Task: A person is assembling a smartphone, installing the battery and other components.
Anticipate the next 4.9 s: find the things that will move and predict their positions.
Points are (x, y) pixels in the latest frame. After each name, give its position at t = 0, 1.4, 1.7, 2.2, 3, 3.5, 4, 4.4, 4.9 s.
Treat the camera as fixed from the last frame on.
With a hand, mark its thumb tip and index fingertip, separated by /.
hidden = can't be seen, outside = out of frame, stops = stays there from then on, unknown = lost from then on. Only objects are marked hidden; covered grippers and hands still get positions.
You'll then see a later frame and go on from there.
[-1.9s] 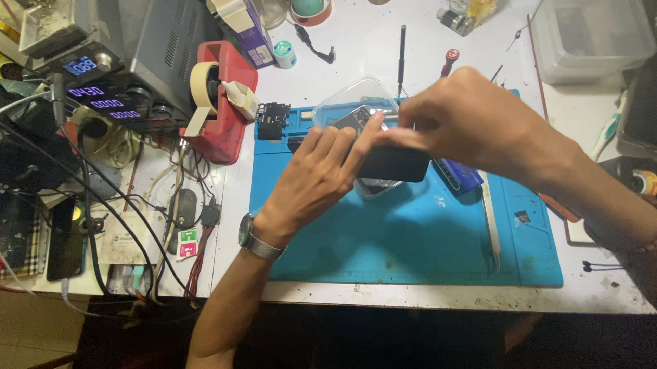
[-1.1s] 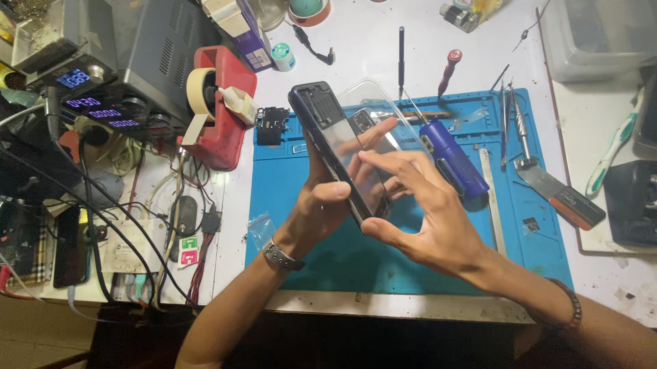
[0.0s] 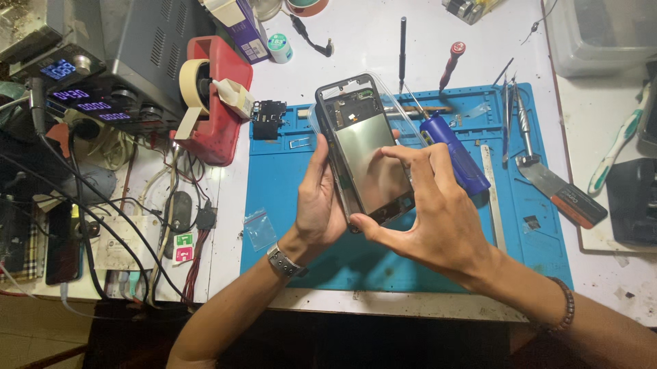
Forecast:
opened smartphone with exposed battery: (361, 152) (346, 170) (361, 181) (369, 190) (305, 143) (334, 163) (347, 175) (346, 184) (339, 184)
silver precision screwdriver: (524, 125) (524, 125) (524, 125) (524, 125) (529, 132) (559, 96) (480, 115) (413, 157) (411, 158)
left hand: (324, 139)/(385, 130) (309, 135)/(372, 140) (329, 150)/(377, 147) (369, 186)/(384, 159) (272, 111)/(330, 115) (349, 152)/(352, 132) (358, 173)/(364, 130) (359, 183)/(367, 113) (351, 188)/(369, 109)
right hand: (358, 225)/(383, 157) (395, 176)/(397, 156) (373, 199)/(374, 171) (407, 190)/(405, 169) (526, 109)/(534, 110) (559, 99)/(562, 104) (485, 129)/(491, 108) (412, 173)/(412, 154) (405, 173)/(406, 154)

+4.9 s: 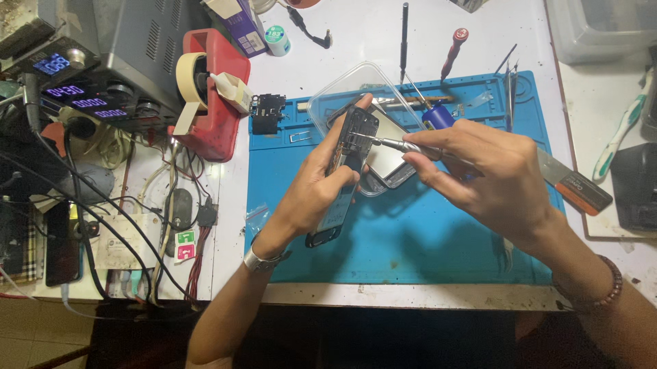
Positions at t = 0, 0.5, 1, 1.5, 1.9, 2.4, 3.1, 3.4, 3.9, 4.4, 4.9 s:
opened smartphone with exposed battery: (342, 177) (335, 171) (337, 171) (338, 170) (337, 171) (334, 169) (290, 135) (284, 136) (294, 146) (346, 182) (351, 180)
silver precision screwdriver: (416, 149) (410, 156) (408, 156) (410, 154) (405, 152) (413, 154) (392, 108) (401, 114) (419, 126) (440, 140) (425, 155)
left hand: (355, 180)/(371, 100) (341, 174)/(360, 96) (340, 173)/(361, 99) (341, 173)/(362, 99) (341, 175)/(363, 99) (338, 169)/(358, 97) (298, 125)/(292, 87) (288, 123)/(279, 79) (304, 142)/(307, 95) (355, 183)/(377, 114) (371, 167)/(383, 117)
right hand: (409, 163)/(410, 144) (402, 168)/(426, 164) (395, 168)/(416, 168) (396, 164)/(414, 141) (405, 156)/(422, 160) (399, 168)/(406, 155) (405, 134)/(401, 127) (362, 112)/(378, 114) (383, 117)/(368, 102) (408, 148)/(411, 126) (387, 184)/(389, 160)

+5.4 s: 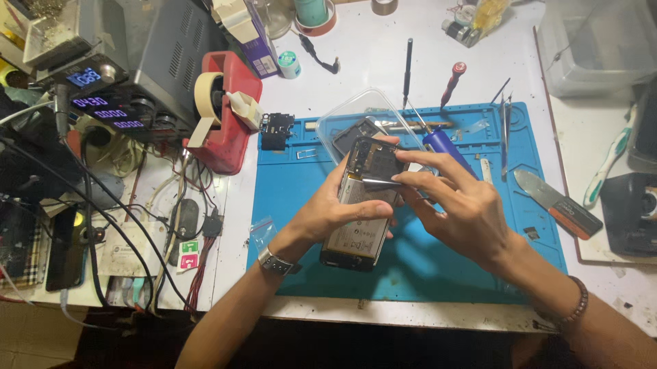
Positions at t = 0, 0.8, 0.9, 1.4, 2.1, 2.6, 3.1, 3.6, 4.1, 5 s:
opened smartphone with exposed battery: (362, 203) (363, 206) (363, 206) (363, 213) (364, 215) (364, 215) (371, 216) (374, 216) (369, 209) (359, 206)
silver precision screwdriver: (413, 188) (421, 183) (420, 182) (417, 179) (429, 178) (424, 186) (424, 189) (425, 191) (425, 194) (428, 177)
left hand: (392, 214)/(395, 145) (378, 205)/(388, 146) (376, 207)/(389, 147) (380, 188)/(390, 158) (371, 182)/(399, 160) (384, 190)/(394, 160) (361, 164)/(392, 158) (363, 170)/(410, 181) (341, 161)/(391, 145) (373, 191)/(380, 166)
right hand: (403, 188)/(400, 185) (401, 185)/(400, 180) (402, 185)/(400, 178) (398, 186)/(406, 182) (407, 181)/(408, 175) (401, 198)/(401, 179) (392, 199)/(394, 174) (412, 189)/(395, 158) (424, 226)/(407, 216) (453, 172)/(431, 121)

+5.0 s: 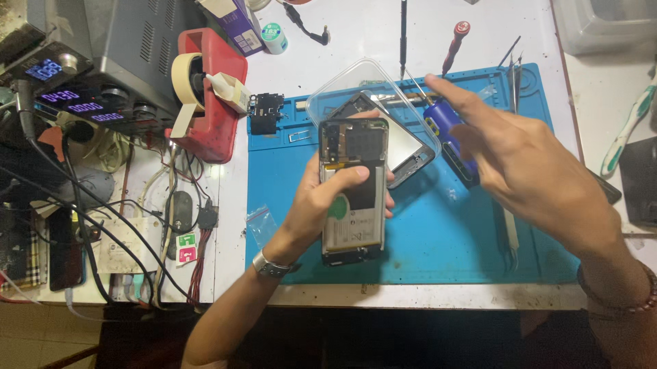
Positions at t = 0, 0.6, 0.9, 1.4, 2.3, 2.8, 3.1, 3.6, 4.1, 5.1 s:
opened smartphone with exposed battery: (353, 192) (337, 182) (336, 184) (338, 185) (339, 190) (337, 189) (337, 190) (338, 190) (338, 190) (302, 153)
silver precision screwdriver: (429, 155) (431, 144) (428, 144) (432, 146) (423, 154) (423, 155) (423, 151) (424, 154) (423, 153) (453, 125)
left hand: (368, 174)/(375, 145) (354, 167)/(365, 119) (355, 169)/(368, 121) (356, 171)/(368, 122) (356, 177)/(374, 134) (355, 174)/(373, 132) (353, 175)/(372, 129) (355, 176)/(373, 132) (355, 175)/(373, 132) (309, 135)/(303, 107)
right hand: (457, 147)/(431, 90) (417, 161)/(419, 148) (414, 159)/(414, 146) (415, 161)/(415, 146) (416, 171)/(435, 157) (410, 174)/(432, 154) (416, 164)/(435, 162) (408, 169)/(431, 156) (408, 175)/(430, 139) (416, 142)/(421, 138)

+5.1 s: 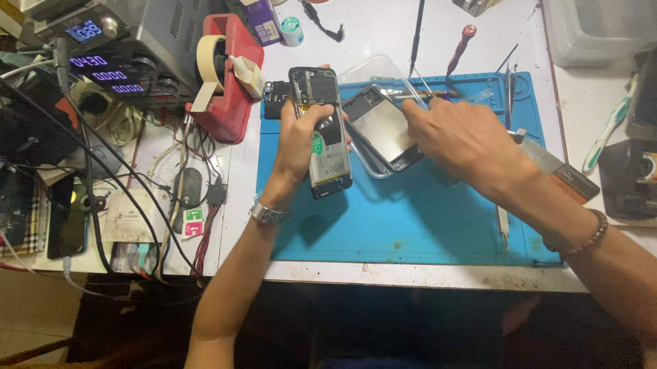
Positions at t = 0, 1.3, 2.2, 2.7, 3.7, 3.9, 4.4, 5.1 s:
opened smartphone with exposed battery: (321, 131) (374, 179) stops
left hand: (331, 113)/(325, 90) (359, 126)/(410, 158) (368, 131)/(408, 181) (368, 133)/(406, 187) (367, 134)/(409, 169) (368, 134)/(409, 160) (366, 132)/(409, 164) (371, 132)/(409, 173)
right hand: (423, 130)/(427, 127) (409, 161)/(406, 149) (404, 164)/(405, 140) (417, 168)/(402, 141) (414, 168)/(399, 138) (432, 169)/(397, 142) (415, 172)/(394, 141) (425, 160)/(392, 141)

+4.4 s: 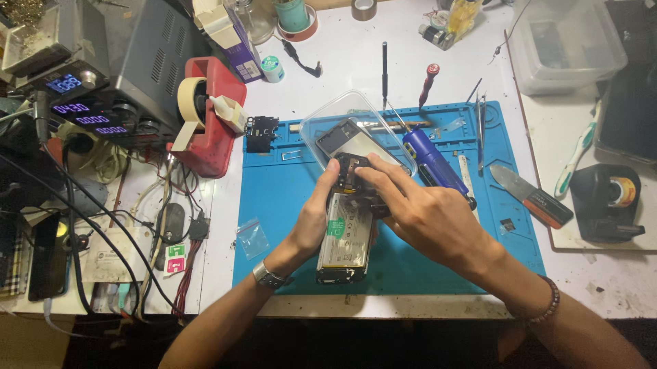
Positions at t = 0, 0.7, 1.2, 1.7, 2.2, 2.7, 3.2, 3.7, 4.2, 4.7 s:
opened smartphone with exposed battery: (348, 218) (349, 218) (347, 216) (347, 217) (347, 217) (345, 216) (341, 219) (336, 207) stops
silver precision screwdriver: hidden hidden hidden (400, 194) (396, 190) (402, 185) (408, 186) (439, 174) (420, 172) (420, 175)
left hand: (337, 168)/(381, 197) (341, 168)/(382, 206) (335, 166)/(380, 196) (332, 163)/(379, 220) (333, 161)/(380, 210) (332, 159)/(383, 200) (331, 158)/(381, 198) (309, 152)/(375, 159) (297, 151)/(359, 146) (304, 155)/(360, 140)
right hand: (388, 204)/(364, 176) (397, 193)/(362, 175) (377, 199)/(362, 173) (378, 205)/(369, 167) (377, 202)/(366, 170) (374, 201)/(369, 170) (387, 195)/(374, 172) (402, 182)/(402, 160) (391, 181)/(389, 171) (395, 181)/(385, 178)

